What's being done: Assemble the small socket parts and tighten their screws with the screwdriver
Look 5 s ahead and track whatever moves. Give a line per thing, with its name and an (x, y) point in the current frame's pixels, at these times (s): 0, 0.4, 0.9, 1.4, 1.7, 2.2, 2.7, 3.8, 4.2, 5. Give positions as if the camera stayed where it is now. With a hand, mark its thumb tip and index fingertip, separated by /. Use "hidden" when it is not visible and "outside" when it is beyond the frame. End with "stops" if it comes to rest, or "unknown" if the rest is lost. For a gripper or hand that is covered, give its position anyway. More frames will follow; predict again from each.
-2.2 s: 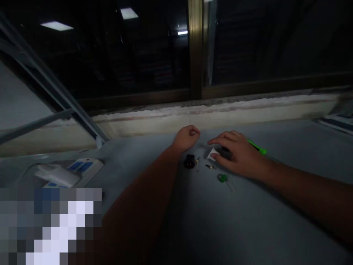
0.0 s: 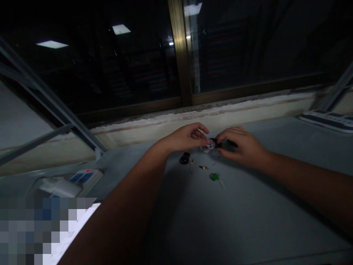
black socket housing half: (215, 143) (204, 142) (195, 142) (197, 144) (203, 145) (207, 148) (204, 143) (195, 137) (195, 138) (206, 142)
green socket insert with stem: (215, 177) (215, 177) (215, 177) (215, 177) (215, 177) (215, 177) (215, 177) (204, 171) (208, 175) (215, 142)
left hand: (209, 144)/(209, 135) (203, 143)/(204, 139) (202, 139)/(204, 136) (202, 142)/(201, 137) (206, 146)/(200, 140) (213, 149)/(208, 144) (205, 146)/(207, 136) (199, 138)/(201, 133) (199, 139)/(201, 134) (209, 146)/(209, 139)
right hand: (219, 150)/(218, 145) (216, 156)/(212, 152) (210, 171)/(205, 170) (216, 158)/(214, 159) (218, 150)/(216, 150) (215, 151)/(213, 150) (216, 153)/(203, 145) (216, 173)/(205, 169) (211, 182)/(205, 178) (216, 147)/(216, 141)

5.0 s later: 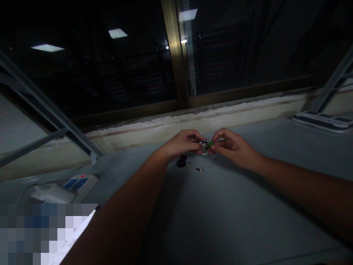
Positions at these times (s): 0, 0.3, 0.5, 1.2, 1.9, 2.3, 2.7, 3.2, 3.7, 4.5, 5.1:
black socket housing half: (202, 145) (203, 146) (204, 147) (202, 149) (204, 146) (205, 146) (205, 146) (204, 146) (204, 149) (188, 136) (185, 138)
green socket insert with stem: (211, 145) (210, 145) (210, 144) (209, 148) (209, 145) (211, 145) (211, 146) (210, 145) (210, 147) (194, 131) hidden
left hand: (205, 149)/(205, 142) (208, 152)/(207, 144) (210, 149)/(207, 143) (209, 143)/(207, 144) (208, 147)/(208, 142) (207, 148)/(208, 141) (204, 147)/(208, 140) (204, 148)/(208, 140) (210, 147)/(205, 142) (194, 129)/(192, 128) (187, 133)/(184, 126)
right hand: (212, 149)/(212, 143) (212, 147)/(212, 143) (212, 148)/(212, 144) (212, 153)/(212, 148) (215, 151)/(211, 150) (213, 150)/(211, 145) (214, 150)/(210, 146) (211, 152)/(212, 143) (211, 152)/(210, 146) (215, 153)/(210, 152) (210, 159)/(202, 150)

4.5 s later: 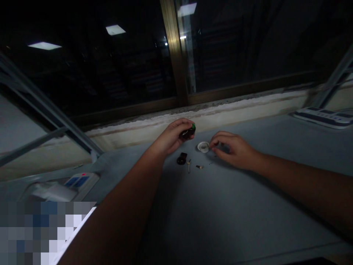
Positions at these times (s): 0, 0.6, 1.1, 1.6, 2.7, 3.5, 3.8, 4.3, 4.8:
black socket housing half: (188, 133) (184, 136) (188, 137) (191, 136) (207, 160) (204, 157) (205, 159) (203, 157) (202, 155)
green socket insert with stem: (193, 129) hidden hidden hidden (199, 162) (198, 159) (199, 161) (198, 159) (195, 159)
brass terminal pin: (200, 166) (200, 166) (200, 166) hidden (213, 153) (212, 154) (208, 156) (209, 157) (210, 154)
left hand: (193, 126)/(191, 125) (186, 130)/(184, 124) (187, 133)/(187, 128) (190, 134)/(190, 128) (211, 171)/(211, 154) (208, 166)/(206, 152) (209, 168)/(209, 154) (208, 165)/(207, 152) (206, 166)/(202, 153)
right hand: (214, 150)/(210, 150) (210, 156)/(201, 148) (205, 173)/(196, 165) (209, 166)/(204, 167) (215, 151)/(216, 150) (215, 155)/(215, 153) (212, 157)/(211, 155) (215, 159)/(213, 159) (215, 158)/(214, 156)

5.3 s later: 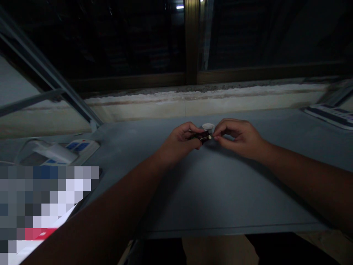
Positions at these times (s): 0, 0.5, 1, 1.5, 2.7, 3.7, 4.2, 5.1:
left hand: (203, 146)/(201, 135) (210, 146)/(202, 137) (214, 146)/(200, 138) (215, 147)/(200, 139) (211, 142)/(199, 136) (207, 144)/(201, 137) (207, 144)/(200, 136) (214, 147)/(199, 138)
right hand: (216, 140)/(215, 139) (217, 141)/(215, 140) (216, 144)/(216, 145) (216, 145)/(217, 146) (217, 143)/(217, 144) (216, 144)/(214, 145) stops

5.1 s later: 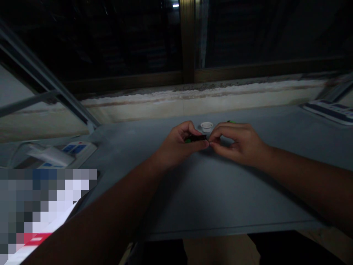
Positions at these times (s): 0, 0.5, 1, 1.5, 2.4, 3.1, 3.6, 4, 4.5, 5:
black socket housing half: (197, 138) (195, 135) (170, 117) (179, 127) (195, 139) (195, 139) (192, 138) (191, 136) stops
brass terminal pin: (207, 141) (194, 128) (182, 116) (190, 129) hidden hidden (206, 143) (205, 140) (206, 139) (207, 142)
left hand: (212, 146)/(197, 138) (208, 143)/(193, 134) (182, 120)/(172, 113) (189, 132)/(184, 124) (207, 148)/(203, 138) (208, 147)/(202, 140) (206, 140)/(200, 138) (205, 138)/(199, 136) (206, 136)/(201, 132) (209, 139)/(205, 135)
right hand: (212, 144)/(213, 146) (211, 143)/(208, 143) (197, 154)/(183, 146) (205, 148)/(199, 142) (206, 141)/(204, 138) (208, 141)/(208, 143) (211, 140)/(204, 140) (211, 140)/(207, 137) (212, 138)/(211, 138) (215, 142)/(209, 143)

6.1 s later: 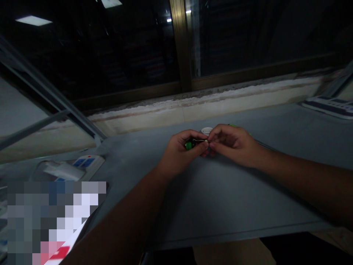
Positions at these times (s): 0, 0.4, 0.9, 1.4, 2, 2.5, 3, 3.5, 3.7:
black socket housing half: (196, 143) (197, 143) (202, 146) (203, 145) (204, 145) (204, 142) stops
brass terminal pin: (207, 141) (207, 140) (208, 140) (209, 139) (210, 140) (209, 136) (210, 137) (210, 135) (213, 137)
left hand: (212, 146)/(207, 140) (210, 145)/(208, 139) (206, 141)/(208, 138) (205, 143)/(209, 138) (208, 141)/(207, 138) (204, 143)/(207, 135) stops
right hand: (210, 146)/(210, 144) (209, 145)/(211, 142) (207, 146)/(212, 140) (208, 147)/(212, 139) (207, 145)/(214, 140) (210, 139)/(212, 133) (210, 140)/(211, 138) (211, 138)/(212, 136) (213, 138)/(210, 134)

